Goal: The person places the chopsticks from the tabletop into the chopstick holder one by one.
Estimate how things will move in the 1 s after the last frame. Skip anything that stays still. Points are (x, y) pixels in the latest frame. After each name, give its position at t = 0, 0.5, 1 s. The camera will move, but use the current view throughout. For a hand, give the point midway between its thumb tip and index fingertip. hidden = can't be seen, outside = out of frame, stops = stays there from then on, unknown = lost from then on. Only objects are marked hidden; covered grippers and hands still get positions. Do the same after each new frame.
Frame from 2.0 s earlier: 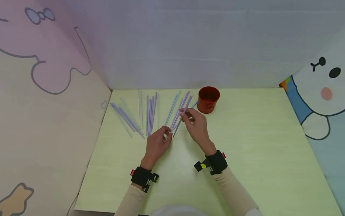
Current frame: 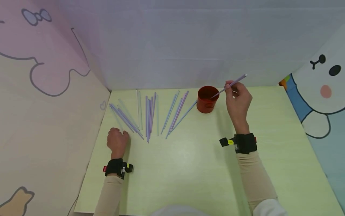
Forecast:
purple chopstick: (229, 86) (223, 90) (221, 94)
left hand: (120, 132) (118, 138) (119, 141)
right hand: (226, 84) (220, 89) (217, 94)

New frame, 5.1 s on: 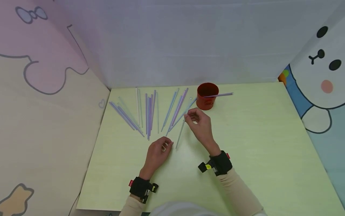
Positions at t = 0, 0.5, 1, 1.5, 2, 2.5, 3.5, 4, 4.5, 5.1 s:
pale green chopstick: (184, 123) (195, 114) (205, 107) (214, 102) (224, 92) (233, 86) (237, 82) (232, 84) (227, 89) (220, 92)
left hand: (171, 144) (147, 136) (131, 132) (129, 131) (127, 127) (129, 128) (125, 131) (124, 134) (127, 136) (130, 136)
right hand: (185, 115) (198, 108) (209, 101) (220, 96) (228, 89) (238, 83) (242, 80) (235, 83) (230, 87) (228, 87)

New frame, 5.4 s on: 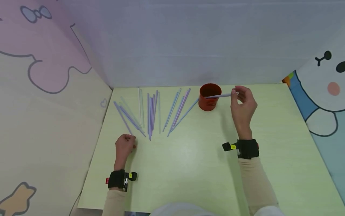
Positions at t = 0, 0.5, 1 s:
purple chopstick: (123, 119) (132, 118) (153, 115)
left hand: (133, 138) (141, 141) (152, 143)
right hand: (234, 89) (253, 112) (228, 113)

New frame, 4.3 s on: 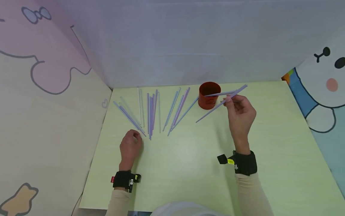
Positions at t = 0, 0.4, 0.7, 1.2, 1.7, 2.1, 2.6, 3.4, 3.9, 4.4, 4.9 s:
purple chopstick: (222, 104) (238, 97) (247, 92) (255, 85) (258, 80) (256, 83) (252, 83) (244, 85) (238, 88) (229, 91) (225, 93)
left hand: (137, 136) (129, 135) (128, 134) (130, 130) (135, 129) (136, 130) (133, 130) (130, 138) (132, 141) (130, 140) (134, 137)
right hand: (228, 98) (244, 92) (254, 87) (264, 80) (265, 77) (263, 79) (258, 80) (249, 81) (243, 84) (237, 87) (236, 87)

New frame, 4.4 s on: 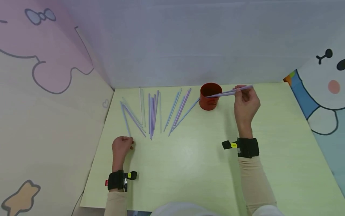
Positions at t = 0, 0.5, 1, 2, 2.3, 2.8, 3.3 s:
purple chopstick: (230, 92) (226, 94) (223, 96) stops
light blue chopstick: (126, 120) (131, 115) (143, 110) (180, 109) (188, 113) (190, 117) (190, 119)
left hand: (131, 139) (135, 137) (143, 135) (165, 139) (169, 141) (173, 143) (173, 144)
right hand: (237, 88) (237, 88) (247, 91) (196, 104) (196, 104) (195, 106) (193, 109)

